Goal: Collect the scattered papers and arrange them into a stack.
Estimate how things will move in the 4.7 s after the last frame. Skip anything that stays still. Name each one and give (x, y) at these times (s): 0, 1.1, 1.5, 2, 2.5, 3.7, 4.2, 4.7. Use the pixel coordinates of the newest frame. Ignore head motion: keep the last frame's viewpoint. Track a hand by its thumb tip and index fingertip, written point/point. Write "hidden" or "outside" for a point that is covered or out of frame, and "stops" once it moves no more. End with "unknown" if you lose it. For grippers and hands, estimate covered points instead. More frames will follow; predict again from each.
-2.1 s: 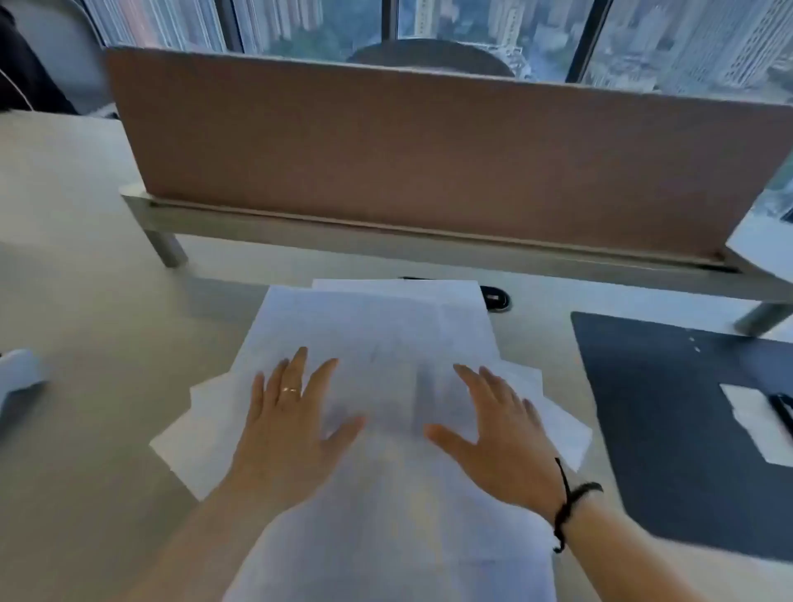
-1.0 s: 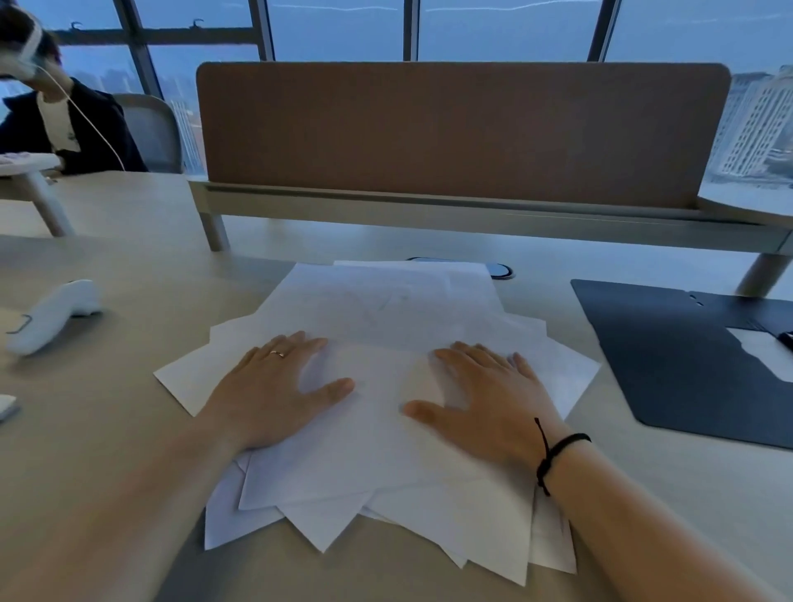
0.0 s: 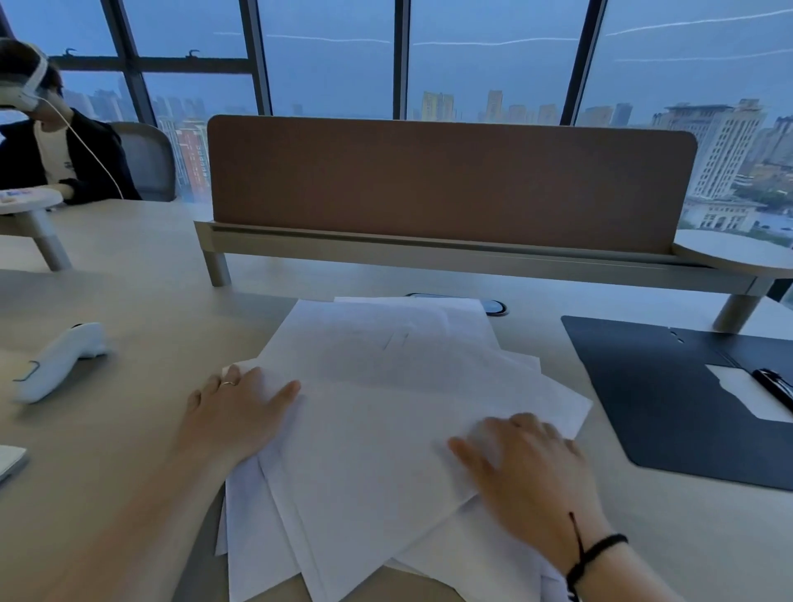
stack of white papers: (387, 441) (392, 446) (407, 444) (412, 452) (432, 437) (462, 408) (458, 328) (450, 354)
left hand: (295, 385)/(263, 375) (355, 401)/(333, 356) (375, 405)/(327, 363) (373, 402)/(336, 372) (362, 394)/(310, 377) (346, 376)/(346, 371) (336, 323)/(336, 298) (364, 371)/(354, 342)
right hand: (453, 435)/(480, 428) (437, 426)/(477, 367) (460, 411)/(513, 398) (491, 442)/(489, 419) (527, 417)/(518, 412) (559, 415)/(546, 395) (545, 361)/(541, 333) (541, 387)/(523, 391)

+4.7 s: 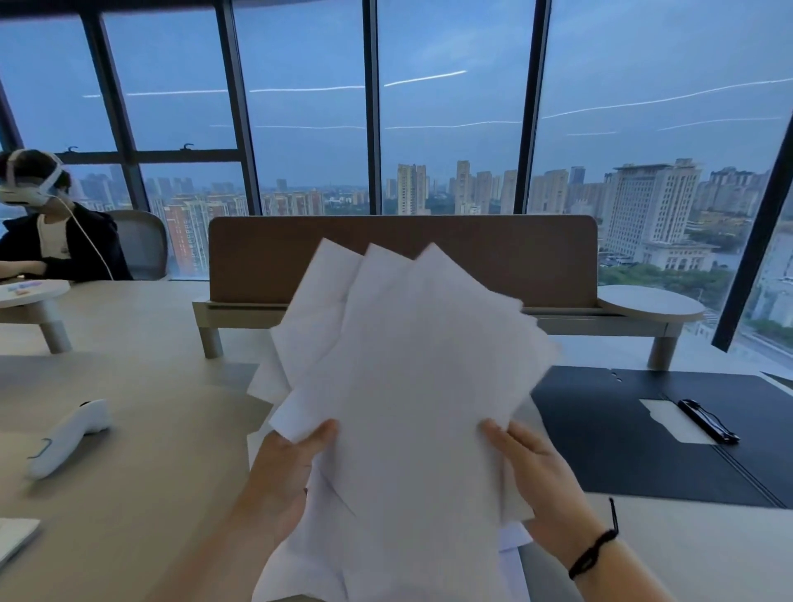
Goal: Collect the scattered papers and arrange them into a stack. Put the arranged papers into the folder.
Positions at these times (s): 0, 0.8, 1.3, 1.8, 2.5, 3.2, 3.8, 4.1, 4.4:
stack of white papers: (409, 403) (409, 340) (407, 384) (413, 358) (451, 376) (428, 382) (414, 408) (407, 382) (406, 358)
left hand: (342, 423)/(332, 399) (309, 370)/(306, 323) (337, 386)/(331, 357) (263, 306)/(278, 297) (396, 419)/(363, 320) (374, 396)/(363, 367) (381, 409)/(373, 389) (364, 380)/(363, 372) (358, 381)/(362, 373)
right hand: (482, 426)/(469, 429) (512, 334)/(514, 302) (486, 428)/(479, 405) (518, 405)/(506, 405) (512, 409)/(506, 407) (499, 360)/(509, 326) (460, 424)/(467, 391) (456, 399)/(456, 380) (455, 398)/(447, 390)

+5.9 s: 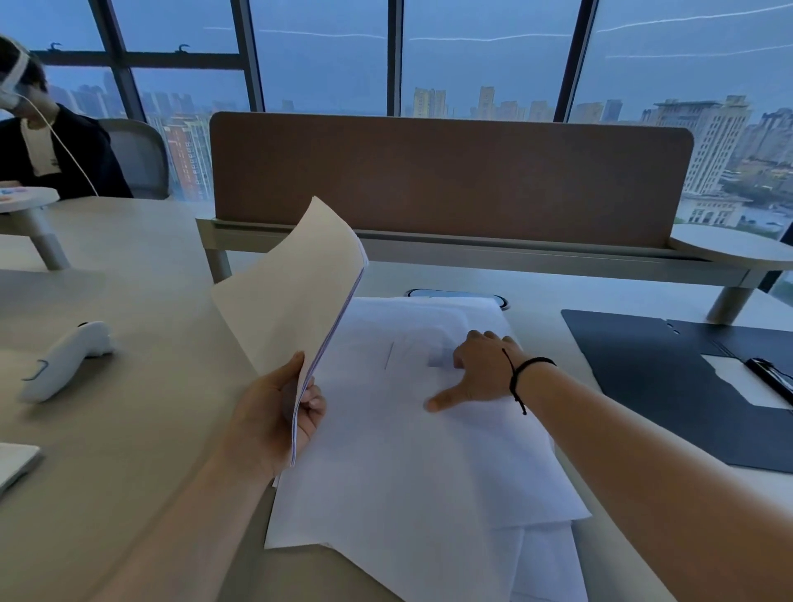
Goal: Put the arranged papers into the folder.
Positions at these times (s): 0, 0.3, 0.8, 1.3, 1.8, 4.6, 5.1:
stack of white papers: (304, 304) (301, 290) (414, 372) (467, 437) (466, 298) (275, 317) (284, 310)
loose white paper sheets: (421, 447) (435, 455) outside outside outside (411, 430) (413, 431)
left hand: (311, 363)/(316, 360) (287, 337)/(305, 339) (380, 355)/(381, 367) (430, 411)/(420, 382) (399, 304)/(396, 280) (285, 342)/(294, 354) (289, 344)/(306, 347)
right hand: (428, 409)/(469, 383) (495, 371)/(515, 384) (576, 408)/(582, 434) (556, 413)/(580, 410) (542, 354)/(538, 348) (378, 377)/(406, 341) (388, 381)/(411, 347)

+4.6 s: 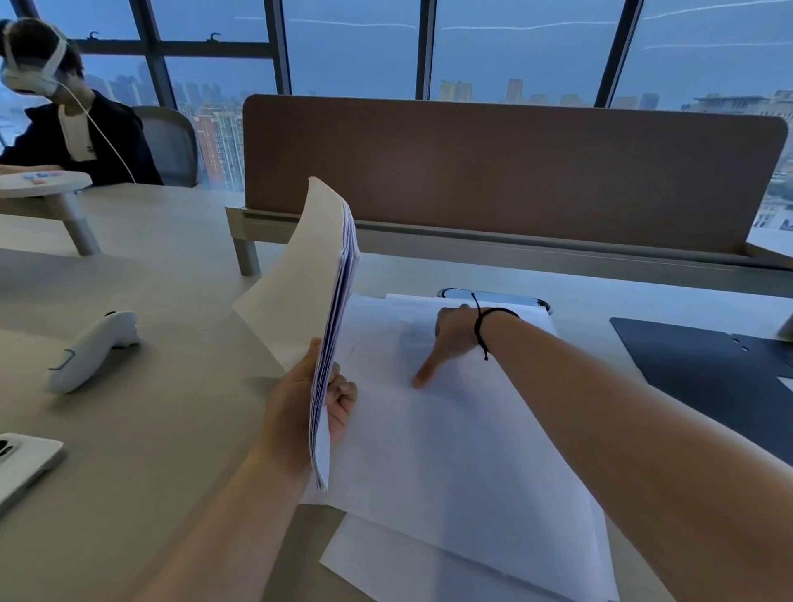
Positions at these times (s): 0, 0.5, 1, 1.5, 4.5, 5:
stack of white papers: (310, 317) (318, 309) (323, 306) (369, 329) hidden hidden
loose white paper sheets: (452, 447) (455, 448) (455, 452) (502, 470) (442, 438) (449, 421)
left hand: (319, 344)/(330, 358) (322, 346)/(342, 351) (323, 347)/(346, 346) (318, 335)/(325, 330) unknown
right hand: (414, 384)/(442, 345) (425, 390)/(448, 352) (434, 395)/(465, 370) (527, 348)/(528, 351) (481, 355)/(521, 335) (478, 351)/(508, 335)

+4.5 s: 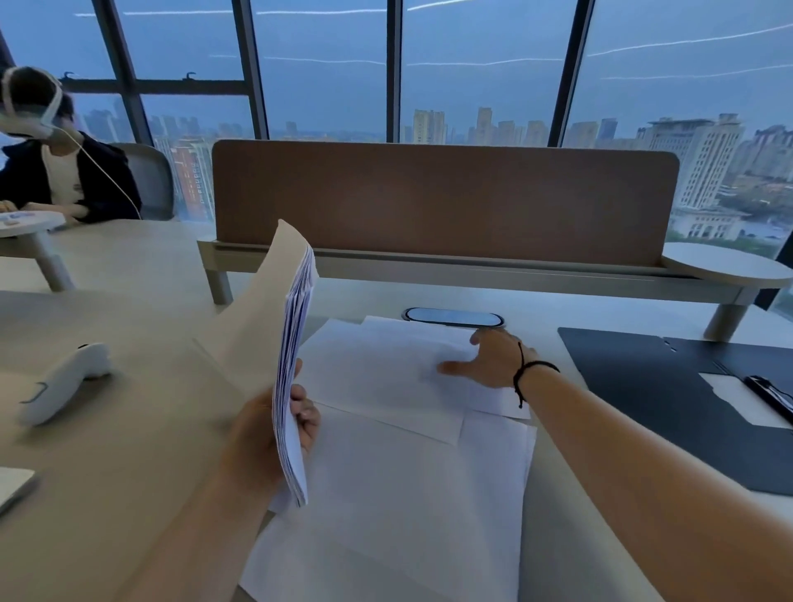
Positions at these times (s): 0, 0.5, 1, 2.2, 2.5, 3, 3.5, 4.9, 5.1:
stack of white papers: hidden hidden (277, 334) (319, 347) (294, 343) (295, 346) (268, 356) (261, 236) (231, 148)
loose white paper sheets: (403, 447) (411, 432) (409, 445) (404, 495) (399, 489) (394, 497) (448, 436) (456, 464) (469, 445)
right hand: (434, 367)/(473, 348) (433, 364)/(464, 349) (471, 366)/(468, 357) (508, 414)/(515, 427) (475, 433)/(510, 412) (469, 467)/(466, 471) (523, 439)/(512, 430) (526, 418)/(512, 428) (547, 413)/(536, 429)

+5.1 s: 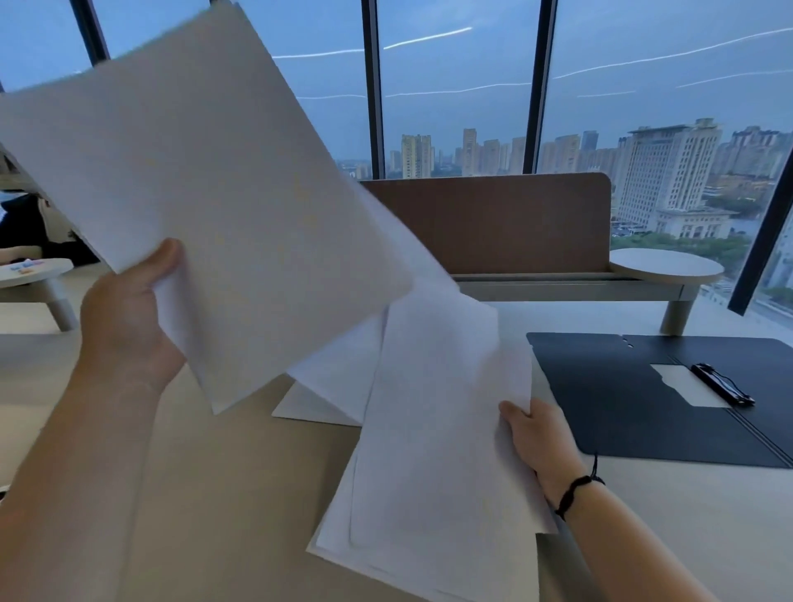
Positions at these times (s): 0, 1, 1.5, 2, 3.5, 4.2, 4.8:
stack of white papers: (217, 205) (385, 436) (359, 409) (395, 374) (411, 377) (379, 373) (278, 343)
loose white paper sheets: (440, 441) (497, 496) (490, 487) hidden hidden hidden hidden
left hand: (176, 238)/(181, 217) (345, 414)/(349, 408) (311, 400)/(326, 401) (345, 368)/(324, 333) (335, 294)/(356, 298) (330, 382)/(336, 379) (291, 381)/(286, 397)
right hand: (505, 406)/(497, 422) (487, 398)/(476, 412) (481, 430)/(474, 430) (458, 374)/(455, 354) (467, 315)/(457, 318) (447, 379)/(430, 400) (392, 382)/(430, 359)

